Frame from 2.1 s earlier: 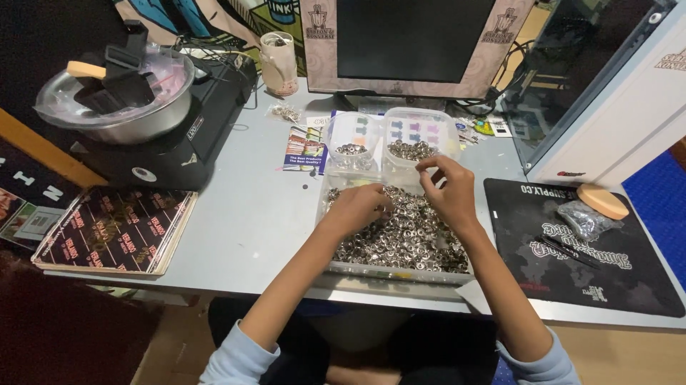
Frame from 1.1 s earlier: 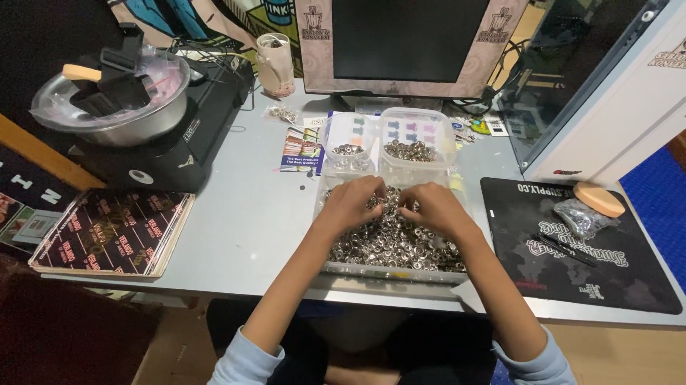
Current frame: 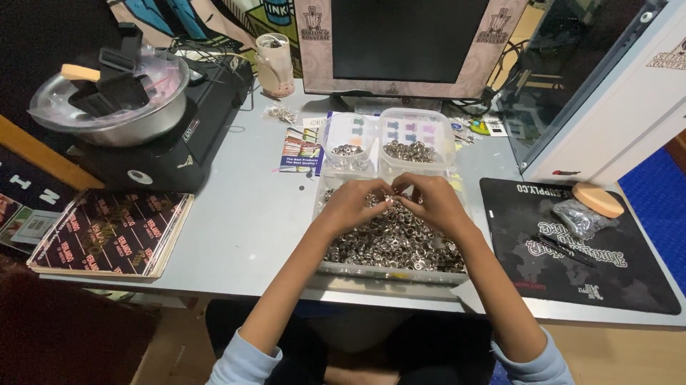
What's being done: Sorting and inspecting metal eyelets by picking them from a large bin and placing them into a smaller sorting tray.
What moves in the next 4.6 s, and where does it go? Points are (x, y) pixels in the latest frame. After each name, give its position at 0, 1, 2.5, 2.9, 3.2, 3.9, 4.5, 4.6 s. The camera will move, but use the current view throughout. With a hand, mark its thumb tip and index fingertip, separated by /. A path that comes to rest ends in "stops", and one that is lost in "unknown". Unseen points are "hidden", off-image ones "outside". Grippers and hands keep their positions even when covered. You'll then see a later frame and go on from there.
small metal eyelet: hidden hidden (385, 195) (390, 198) (404, 187) hidden hidden hidden
left hand: (390, 205)/(392, 195) (380, 213)/(384, 197) (378, 206)/(379, 200) (385, 199)/(389, 192) (384, 206)/(384, 194) (374, 212)/(374, 202) (369, 221)/(374, 215) (369, 219)/(375, 215)
right hand: (401, 201)/(392, 189) (420, 175)/(412, 157) (396, 203)/(390, 197) (396, 204)/(391, 191) (407, 189)/(403, 184) (408, 180)/(404, 169) (402, 224)/(396, 216) (400, 221)/(393, 211)

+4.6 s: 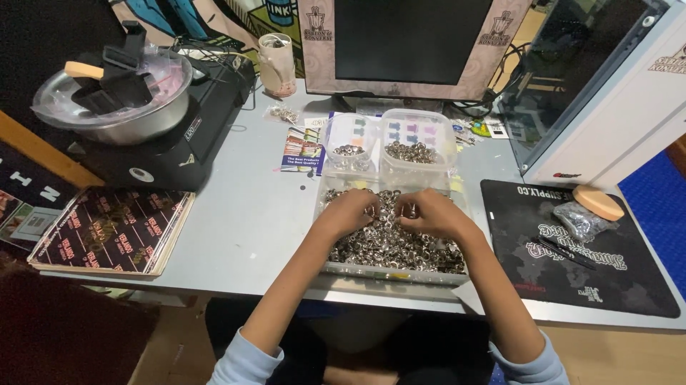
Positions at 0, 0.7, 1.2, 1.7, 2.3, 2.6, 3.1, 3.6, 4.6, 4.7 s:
small metal eyelet: (398, 217) (408, 182) hidden hidden hidden hidden hidden hidden hidden hidden
small metal eyelet: hidden hidden hidden (396, 226) (415, 171) hidden hidden hidden hidden hidden
left hand: (369, 220)/(375, 216) (378, 228)/(378, 220) (377, 224)/(381, 222) (376, 213)/(383, 209) (378, 214)/(378, 211) (377, 213)/(382, 202) (383, 217)/(363, 206) (401, 267)/(358, 252) (372, 205)/(378, 193) (371, 203)/(379, 193)
right hand: (400, 221)/(393, 212) (412, 187)/(405, 181) (398, 199)/(395, 195) (399, 233)/(391, 221) (419, 177)/(411, 172) (416, 186)/(404, 179) (409, 234)/(399, 218) (401, 246)/(397, 238) (386, 181)/(384, 185) (385, 181)/(383, 185)

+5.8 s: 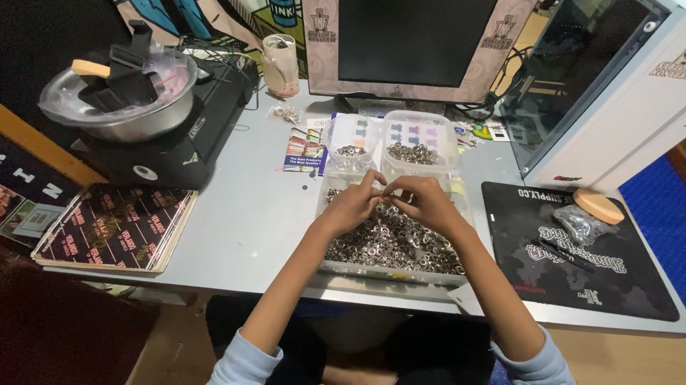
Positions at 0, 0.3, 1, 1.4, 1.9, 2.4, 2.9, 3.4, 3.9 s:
small metal eyelet: (383, 196) (399, 187) hidden hidden hidden hidden hidden hidden hidden
small metal eyelet: hidden hidden hidden hidden hidden (371, 207) (383, 195) (384, 194) hidden
left hand: (377, 203)/(384, 187) (377, 213)/(377, 203) (376, 209)/(381, 205) (379, 200)/(384, 194) (380, 197)/(384, 189) (371, 213)/(370, 209) (378, 205)/(378, 198) (378, 201)/(380, 190) (377, 218)/(381, 207)
right hand: (391, 201)/(381, 195) (402, 190)/(394, 186) (404, 183)/(401, 162) (398, 195)/(389, 187) (399, 197)/(392, 191) (412, 180)/(411, 152) (390, 195)/(386, 189) (389, 199)/(384, 190) (415, 176)/(406, 172)

